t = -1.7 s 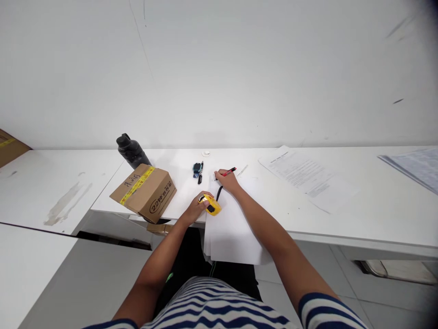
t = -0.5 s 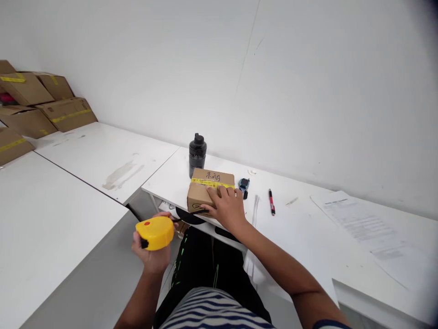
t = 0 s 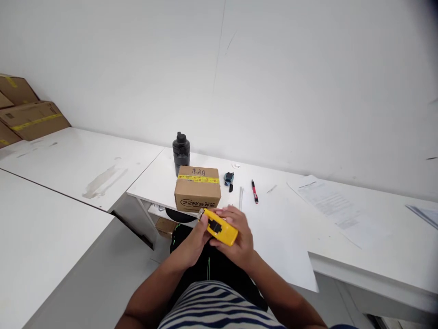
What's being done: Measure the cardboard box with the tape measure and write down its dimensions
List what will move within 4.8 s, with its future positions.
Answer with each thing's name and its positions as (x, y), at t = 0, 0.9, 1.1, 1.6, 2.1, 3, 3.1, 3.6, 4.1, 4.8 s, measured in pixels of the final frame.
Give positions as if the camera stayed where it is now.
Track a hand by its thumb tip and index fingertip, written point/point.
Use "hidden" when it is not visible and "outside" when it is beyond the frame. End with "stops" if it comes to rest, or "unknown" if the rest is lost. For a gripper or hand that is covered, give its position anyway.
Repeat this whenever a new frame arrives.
small cardboard box with yellow tape: (198, 188) (198, 188) (198, 188) (202, 192) (200, 192) (195, 194) (196, 193) (210, 189) (216, 204) (221, 203)
yellow tape measure: (220, 228) (262, 178) (252, 177) (233, 173) (215, 205) (247, 176) (246, 175) (227, 166) (198, 173) (208, 174)
left hand: (201, 213)/(220, 217) (173, 172)/(168, 180) (180, 174)/(175, 180) (182, 179)/(174, 188) (195, 156)/(194, 165) (186, 170)/(183, 176) (181, 172)/(181, 179) (183, 177)/(175, 174) unknown
right hand: (208, 240)/(226, 215) (262, 186)/(262, 167) (251, 183)/(250, 170) (236, 177)/(233, 163) (217, 208)/(219, 197) (247, 177)/(249, 165) (249, 176)/(249, 165) (230, 162)/(227, 152) (196, 177)/(190, 164) (208, 179)/(202, 167)

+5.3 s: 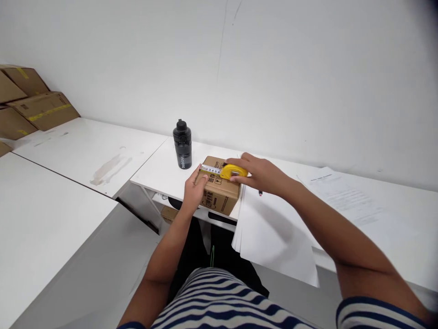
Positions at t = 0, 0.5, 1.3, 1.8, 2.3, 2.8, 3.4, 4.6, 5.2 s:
small cardboard box with yellow tape: (220, 188) (219, 184) (202, 181) (199, 178) (196, 188) (199, 191) (199, 186) (198, 168) (198, 168)
yellow tape measure: (233, 172) (254, 171) (216, 153) (227, 153) (198, 159) (188, 164) (219, 175) (222, 183) (228, 181)
red and black pen: (260, 192) (260, 192) (260, 192) (260, 192) (260, 192) (260, 192) (260, 192) (260, 192) (271, 177)
left hand: (207, 175)/(203, 163) (206, 174)/(201, 162) (176, 181)/(174, 174) (186, 180)/(175, 170) (181, 183)/(161, 172) (190, 175)/(186, 165) (189, 174)/(185, 165) (194, 169)/(181, 161) (259, 205)/(253, 190)
right hand: (233, 177)/(226, 163) (250, 178)/(245, 163) (215, 162)/(213, 141) (224, 160)/(231, 141) (197, 161)/(196, 144) (187, 166)/(183, 153) (218, 180)/(212, 165) (227, 183)/(228, 176) (262, 169)/(257, 166)

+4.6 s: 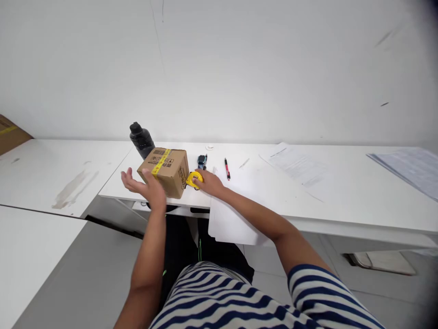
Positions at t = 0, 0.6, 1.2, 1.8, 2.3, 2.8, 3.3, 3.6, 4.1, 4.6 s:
small cardboard box with yellow tape: (165, 171) (165, 171) (165, 171) (165, 171) (165, 171) (165, 171) (165, 171) (165, 171) (163, 173) (159, 183)
red and black pen: (227, 169) (229, 165) (230, 165) (228, 166) (228, 166) (228, 166) (229, 165) (229, 164) (221, 174) (216, 175)
left hand: (151, 173)/(137, 168) (226, 193)/(220, 180) (227, 193)/(219, 180) (227, 194)/(220, 180) (227, 194)/(220, 181) (228, 194)/(220, 181) (227, 194)/(220, 181) (227, 194)/(221, 181) (168, 185)/(159, 173) (143, 196)/(143, 178)
right hand: (193, 179)/(195, 172) (225, 159)/(222, 157) (219, 161)/(218, 169) (217, 166)/(218, 173) (217, 166)/(219, 173) (218, 166)/(219, 173) (219, 165)/(220, 173) (219, 166)/(220, 173) (229, 169)/(223, 163) (191, 181)/(198, 174)

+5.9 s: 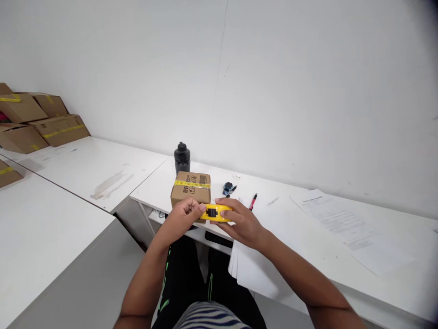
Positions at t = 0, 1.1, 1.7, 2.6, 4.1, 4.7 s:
small cardboard box with yellow tape: (191, 191) (191, 191) (193, 198) (195, 203) (203, 201) (205, 211)
yellow tape measure: (216, 213) (224, 204) (199, 206) (205, 183) (233, 187) (190, 186)
left hand: (203, 206)/(194, 215) (186, 159)/(180, 170) (195, 168)/(191, 175) (187, 221)/(170, 197) (182, 196)/(183, 185) (183, 199)/(184, 188)
right hand: (217, 221)/(219, 215) (217, 207)/(218, 191) (198, 206)/(192, 194) (201, 181)/(200, 172) (232, 192)/(224, 179) (185, 193)/(178, 176)

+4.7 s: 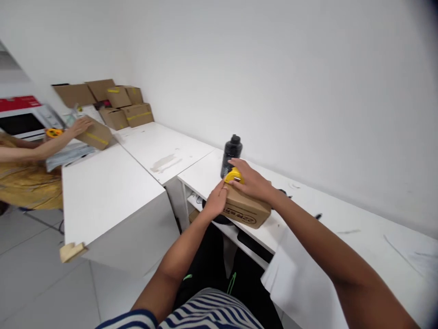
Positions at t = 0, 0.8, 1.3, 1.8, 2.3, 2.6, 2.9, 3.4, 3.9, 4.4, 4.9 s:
small cardboard box with yellow tape: (245, 205) (246, 187) stops
yellow tape measure: (233, 176) (303, 257) (304, 239) (306, 235) (307, 235) (306, 235) (307, 235) (306, 235) (307, 235) (301, 234) (302, 220)
red and black pen: (318, 217) (318, 217) (331, 211) (329, 214) (330, 217) (332, 217) (334, 217) (337, 216) (337, 217) (328, 218) (335, 218)
left hand: (225, 187)/(228, 177) (316, 267)/(305, 259) (314, 249)/(306, 232) (316, 246)/(309, 227) (318, 246)/(311, 228) (317, 246)/(311, 233) (318, 246)/(312, 234) (316, 245)/(310, 234) (317, 245)/(310, 235) (309, 240)/(301, 232) (309, 238)/(293, 211)
right hand: (230, 181)/(226, 163) (339, 255)/(328, 231) (325, 204)/(318, 201) (311, 202)/(310, 214) (310, 205)/(306, 214) (310, 205)/(307, 214) (312, 205)/(310, 215) (315, 206)/(313, 216) (317, 207)/(314, 217) (321, 209)/(317, 209) (314, 233)/(299, 208)

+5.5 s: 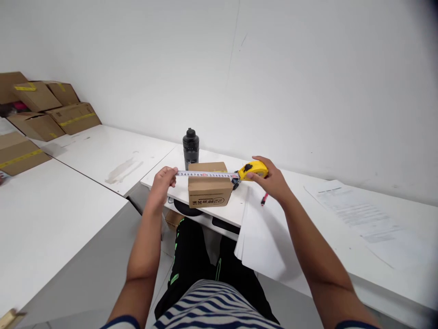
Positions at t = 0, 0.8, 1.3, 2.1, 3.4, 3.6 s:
yellow tape measure: (253, 170) (243, 189) (222, 195) (225, 196) (262, 218) (254, 206)
left hand: (183, 171)/(177, 179) (199, 157)/(192, 165) (213, 159)/(205, 167) (222, 159)/(217, 165) (274, 236)/(266, 215) (267, 221)/(253, 207)
right hand: (245, 175)/(249, 159) (233, 193)/(245, 173) (220, 198)/(221, 181) (219, 198)/(224, 181) (255, 233)/(269, 211) (268, 217)/(269, 196)

